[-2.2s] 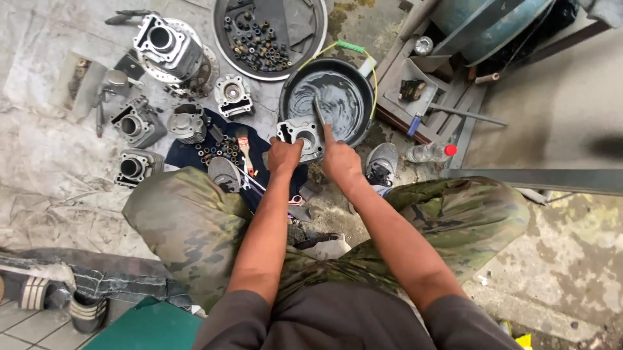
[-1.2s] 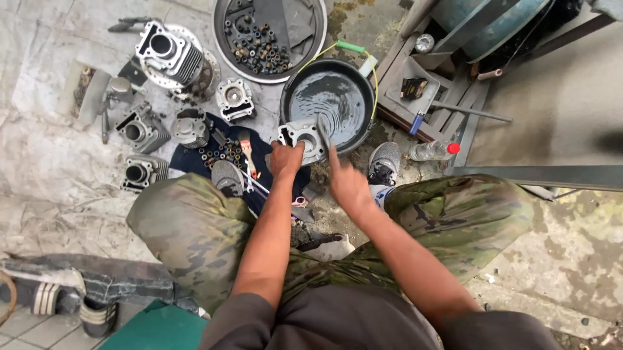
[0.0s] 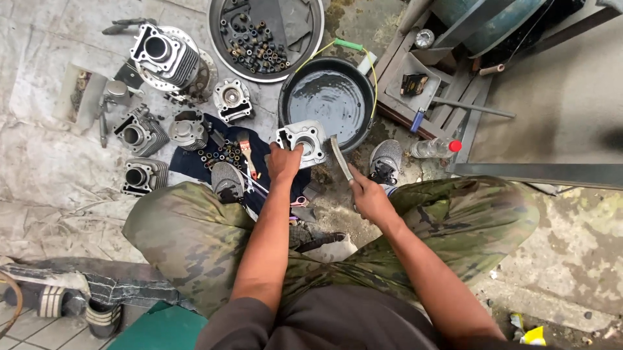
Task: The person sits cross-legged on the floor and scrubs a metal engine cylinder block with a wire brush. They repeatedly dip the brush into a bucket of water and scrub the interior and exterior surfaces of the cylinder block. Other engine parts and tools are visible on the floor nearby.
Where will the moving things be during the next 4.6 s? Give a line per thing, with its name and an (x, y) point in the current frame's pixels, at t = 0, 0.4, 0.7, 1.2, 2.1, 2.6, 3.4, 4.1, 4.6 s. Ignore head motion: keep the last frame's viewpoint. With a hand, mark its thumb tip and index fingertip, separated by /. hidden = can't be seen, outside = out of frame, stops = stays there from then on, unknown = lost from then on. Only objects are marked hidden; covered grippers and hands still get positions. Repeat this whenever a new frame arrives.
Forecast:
wire brush: (341, 158) (341, 161) (324, 120) (322, 117) (321, 114) (319, 113) (324, 140) (324, 129) (327, 141)
right hand: (355, 185)/(348, 168) (347, 187)/(342, 165) (333, 142)/(332, 126) (336, 159)/(328, 130) (331, 156)/(327, 124) (331, 154)/(327, 123) (337, 182)/(330, 150) (335, 170)/(329, 138) (337, 184)/(331, 151)

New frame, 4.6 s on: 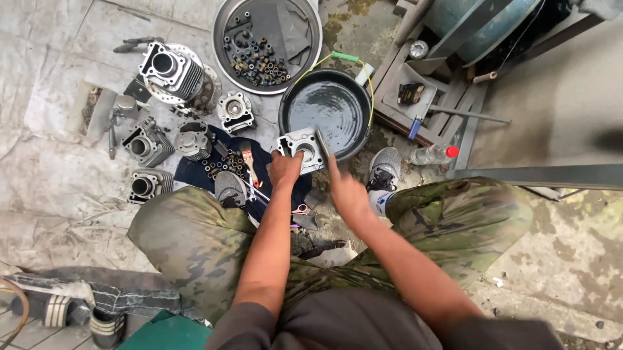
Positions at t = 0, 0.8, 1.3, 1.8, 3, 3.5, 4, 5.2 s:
wire brush: (325, 149) (318, 122) (335, 102) (341, 124) (325, 114) (325, 119) (331, 112) (331, 146)
right hand: (336, 190)/(329, 158) (330, 161)/(326, 130) (342, 134)/(336, 110) (347, 145)/(346, 132) (333, 136)/(328, 122) (337, 153)/(334, 131) (338, 137)/(335, 118) (340, 187)/(334, 156)

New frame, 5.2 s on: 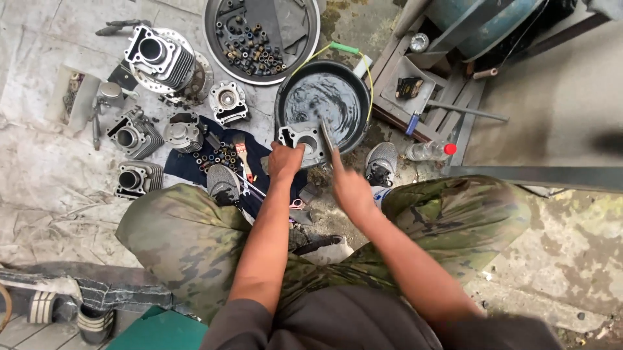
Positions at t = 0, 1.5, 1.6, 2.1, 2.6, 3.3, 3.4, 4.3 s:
wire brush: (329, 142) (327, 151) (323, 125) (325, 119) (320, 112) (330, 160) (326, 146) (327, 151)
right hand: (337, 185)/(333, 152) (339, 195)/(332, 164) (333, 168)/(326, 140) (333, 158)/(329, 130) (331, 147)/(327, 120) (347, 210)/(339, 177) (338, 191)/(331, 157) (340, 196)/(332, 163)

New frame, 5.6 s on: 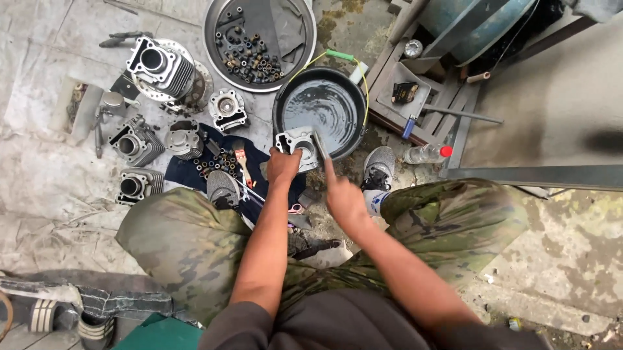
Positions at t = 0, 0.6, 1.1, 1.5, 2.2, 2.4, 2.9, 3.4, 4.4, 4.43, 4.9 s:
wire brush: (322, 154) (333, 118) (340, 113) (329, 133) (322, 133) (327, 147) (326, 140) (325, 137) (323, 119) (322, 116) (341, 128)
right hand: (335, 193)/(328, 161) (342, 139)/(342, 138) (349, 144)/(348, 126) (340, 173)/(334, 148) (332, 174)/(327, 146) (337, 190)/(331, 159) (338, 181)/(330, 150) (337, 178)/(332, 148) (333, 155)/(329, 130) (333, 156)/(328, 130) (344, 141)/(345, 136)

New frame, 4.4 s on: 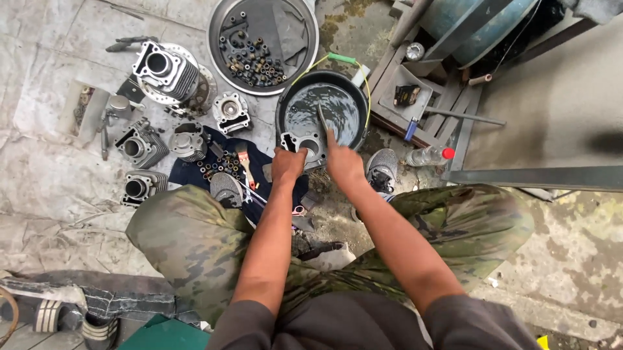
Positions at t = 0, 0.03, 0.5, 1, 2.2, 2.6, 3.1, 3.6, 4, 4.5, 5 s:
wire brush: (324, 122) (324, 119) (343, 131) (336, 126) (332, 156) (333, 152) (330, 158) (330, 157) (333, 162) (331, 160) (328, 160)
right hand: (335, 158)/(331, 133) (334, 159)/(330, 133) (346, 144)/(346, 139) (342, 142)/(341, 135) (339, 184)/(337, 160) (342, 197)/(337, 164) (342, 205)/(338, 176) (342, 202)/(335, 168) (347, 206)/(342, 175) (344, 204)/(340, 175) (340, 204)/(334, 173)

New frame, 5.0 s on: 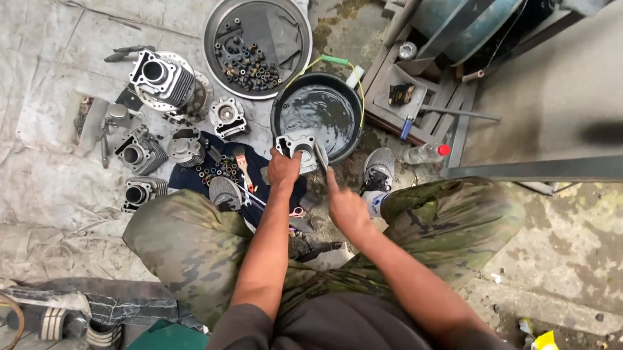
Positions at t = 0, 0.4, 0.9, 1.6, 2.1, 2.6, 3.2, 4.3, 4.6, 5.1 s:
wire brush: (322, 160) (358, 94) (341, 132) (331, 125) (339, 131) (331, 137) (323, 146) (329, 109) (339, 122) (328, 143)
right hand: (336, 203)/(329, 173) (359, 122)/(363, 104) (344, 161)/(343, 143) (339, 145)/(337, 132) (353, 161)/(348, 142) (347, 172)/(339, 151) (334, 186)/(327, 157) (337, 133)/(333, 114) (344, 143)/(345, 135) (342, 180)/(336, 160)

